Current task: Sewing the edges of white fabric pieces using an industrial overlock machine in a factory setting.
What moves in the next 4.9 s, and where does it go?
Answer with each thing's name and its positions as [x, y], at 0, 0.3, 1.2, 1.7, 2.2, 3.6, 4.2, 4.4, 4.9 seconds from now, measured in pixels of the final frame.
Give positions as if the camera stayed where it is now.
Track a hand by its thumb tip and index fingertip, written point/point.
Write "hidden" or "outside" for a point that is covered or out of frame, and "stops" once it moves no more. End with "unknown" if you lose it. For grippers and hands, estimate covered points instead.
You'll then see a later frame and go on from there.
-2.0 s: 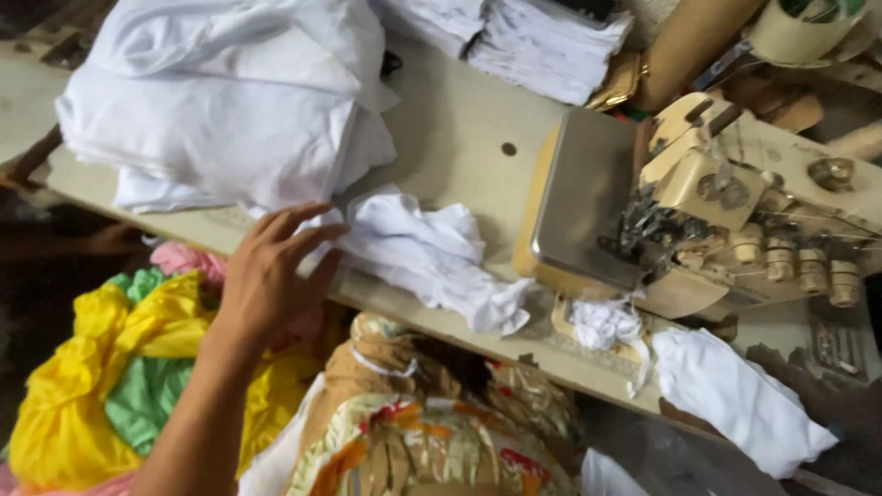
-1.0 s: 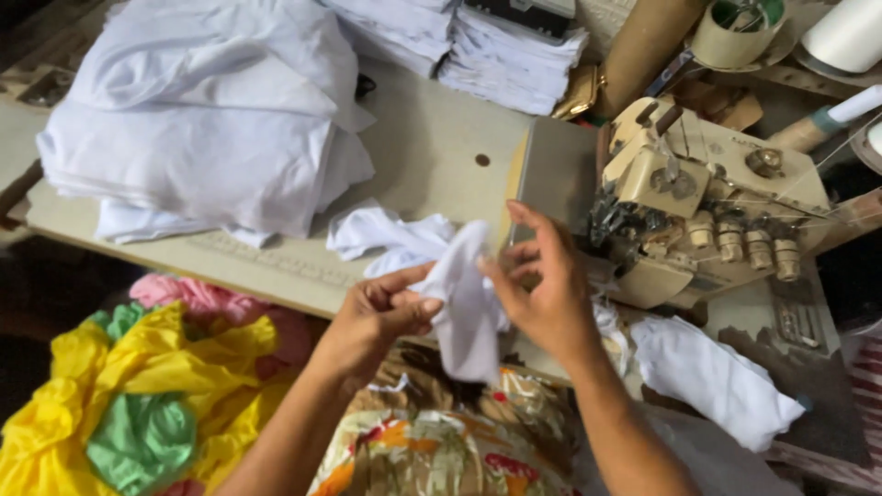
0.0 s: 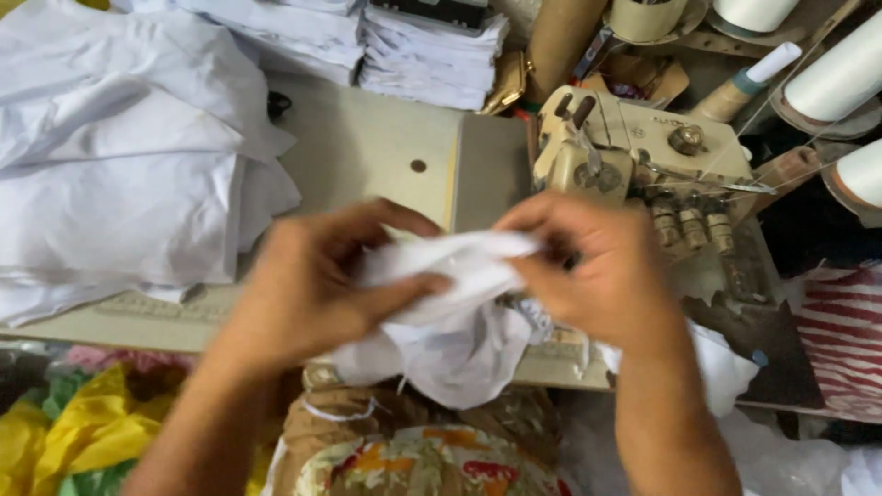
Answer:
white fabric garment piece: [444, 306] [480, 307] [463, 294] [408, 315] [391, 305] [400, 289] stops
white fabric cuff strip: hidden hidden hidden hidden hidden [673, 340] [686, 347] [714, 330] [760, 332]
left hand: [427, 291]/[434, 251] [327, 151]/[322, 140] [355, 207]/[354, 189] [504, 234]/[513, 171] [541, 268]/[537, 239] [593, 351]/[635, 341] [651, 326]/[661, 320] [667, 305]/[697, 285] [689, 329]/[709, 297]
right hand: [506, 256]/[499, 238] [569, 237]/[611, 253] [560, 277]/[595, 285] [474, 386]/[471, 360] [482, 415]/[474, 399] [700, 385]/[702, 373] [678, 376]/[709, 363] [749, 359]/[761, 351] [815, 355]/[794, 331]

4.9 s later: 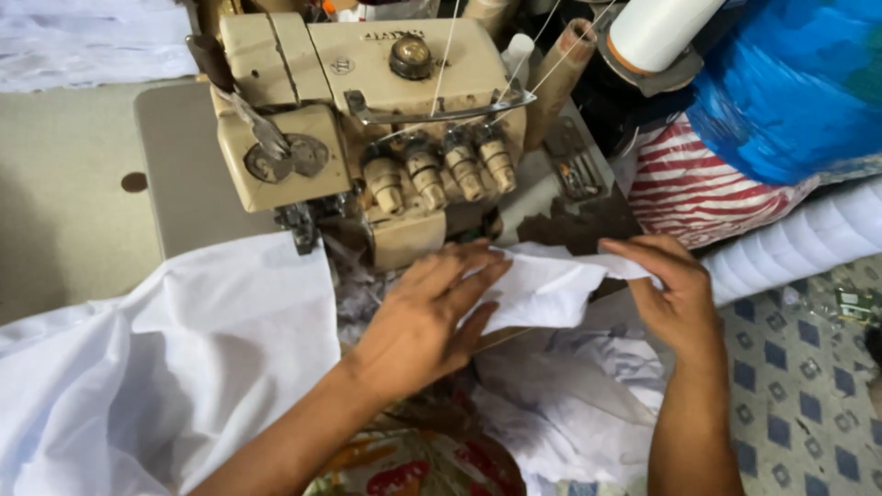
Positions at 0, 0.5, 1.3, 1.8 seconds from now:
white fabric cuff strip: [572, 267] [525, 281] [590, 226] [537, 261]
left hand: [496, 303]/[504, 261] [500, 298]/[506, 238] [525, 291]/[541, 201] [495, 302]/[489, 242]
right hand: [630, 263]/[609, 242] [565, 316]/[560, 303] [630, 248]/[629, 236] [599, 264]/[594, 256]

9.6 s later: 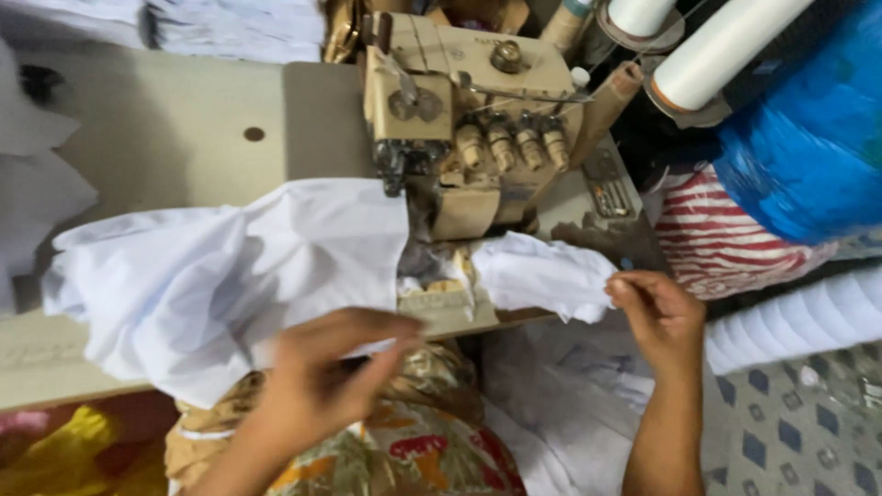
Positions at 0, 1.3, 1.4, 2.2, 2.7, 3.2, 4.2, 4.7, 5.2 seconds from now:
white fabric cuff strip: [554, 276] [612, 228] [619, 222] [564, 266] [560, 272] [491, 281] [393, 312] [394, 267] [390, 275]
left hand: [431, 344]/[442, 332] [568, 226]/[576, 225] [583, 245]/[587, 238] [496, 287]/[519, 265] [498, 275]/[522, 260] [454, 226]/[473, 202] [425, 244]/[417, 180] [375, 359]/[403, 317] [368, 382]/[387, 359]
right hand: [610, 285]/[608, 279] [665, 231]/[655, 218] [679, 239]/[668, 225] [618, 274]/[612, 271] [603, 300]/[603, 281] [497, 348]/[498, 340] [389, 361]/[395, 342] [423, 364]/[433, 340] [410, 360]/[418, 349]

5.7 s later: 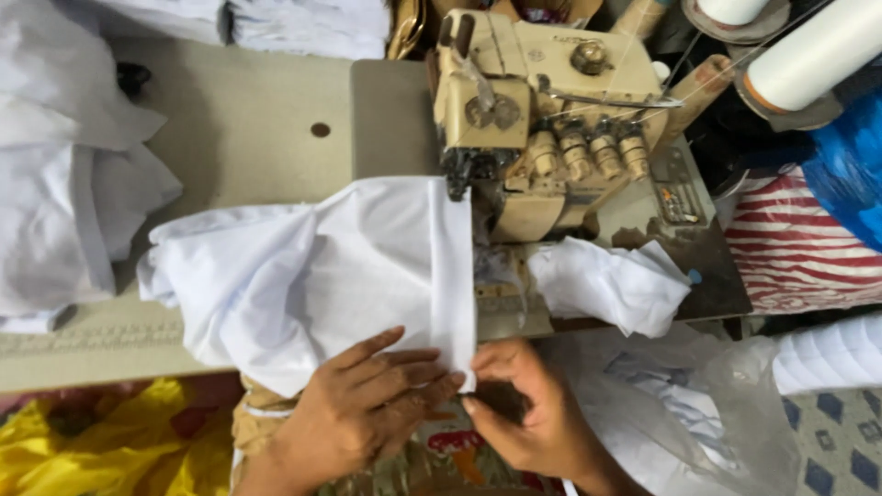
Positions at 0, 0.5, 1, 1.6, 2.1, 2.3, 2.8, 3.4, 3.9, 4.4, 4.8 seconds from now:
white fabric garment piece: [317, 280] [299, 283] [308, 256] [307, 223] [249, 245] [291, 283] [299, 283] [289, 289] [308, 334] [173, 224] [312, 287]
white fabric cuff strip: [453, 282] [460, 297] [454, 256] [421, 132] [357, 177] hidden hidden hidden hidden hidden hidden
left hand: [427, 411]/[455, 388] [443, 263]/[468, 248] [446, 352]/[477, 283] [416, 204]/[428, 195] [408, 260]/[398, 249] [468, 298]/[485, 236] [226, 299]/[210, 310] [144, 245]/[149, 252] [277, 320]/[263, 299] unknown
right hand: [465, 395]/[465, 370] [472, 406]/[453, 393] [464, 355]/[455, 356] [465, 228]/[462, 219] [541, 290]/[537, 290] [516, 296]/[510, 295] [512, 308]/[504, 306] [375, 313]/[351, 261] [271, 222]/[250, 219] [413, 294]/[443, 253] [407, 392]/[403, 386]

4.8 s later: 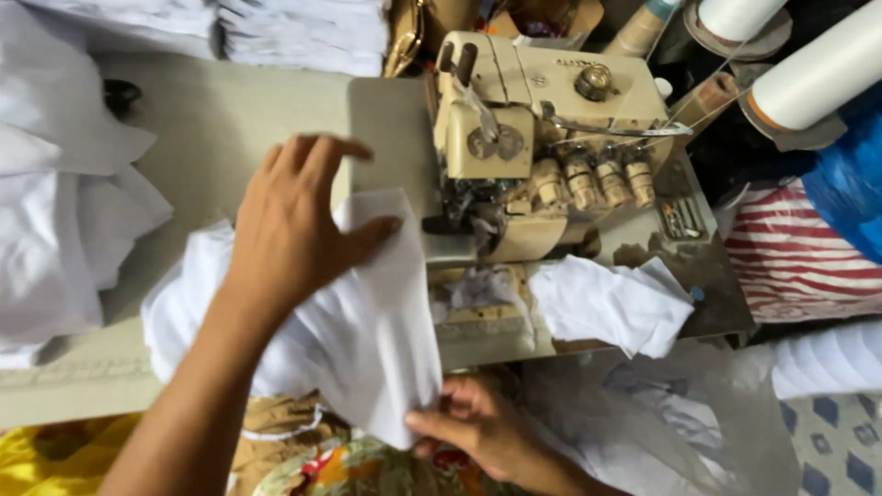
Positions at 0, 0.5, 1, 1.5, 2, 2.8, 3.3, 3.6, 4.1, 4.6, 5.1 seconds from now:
white fabric garment piece: [310, 317] [290, 329] [300, 313] [300, 313] [300, 313] [300, 313] [300, 313] [300, 313] [300, 313] [300, 313] [280, 321]
white fabric cuff strip: hidden hidden hidden [629, 317] [664, 307] [652, 298] [630, 328] [622, 323] [617, 335] [453, 319] [452, 315]
left hand: [391, 229]/[369, 180] [448, 268]/[435, 228] [557, 334]/[587, 319] [627, 364]/[636, 363] [677, 296]/[680, 290] [584, 304]/[610, 302] [574, 323]/[572, 311] [571, 316]/[567, 299] [573, 327]/[580, 310] [465, 242]/[473, 209] [458, 238]/[448, 190]
right hand: [409, 427]/[405, 419] [417, 438]/[408, 431] [634, 345]/[634, 338] [694, 334]/[694, 320] [676, 308]/[693, 297] [721, 331]/[715, 323] [687, 335]/[683, 329] [675, 327]/[678, 317] [653, 362]/[656, 356] [447, 383]/[457, 318] [439, 387]/[443, 383]

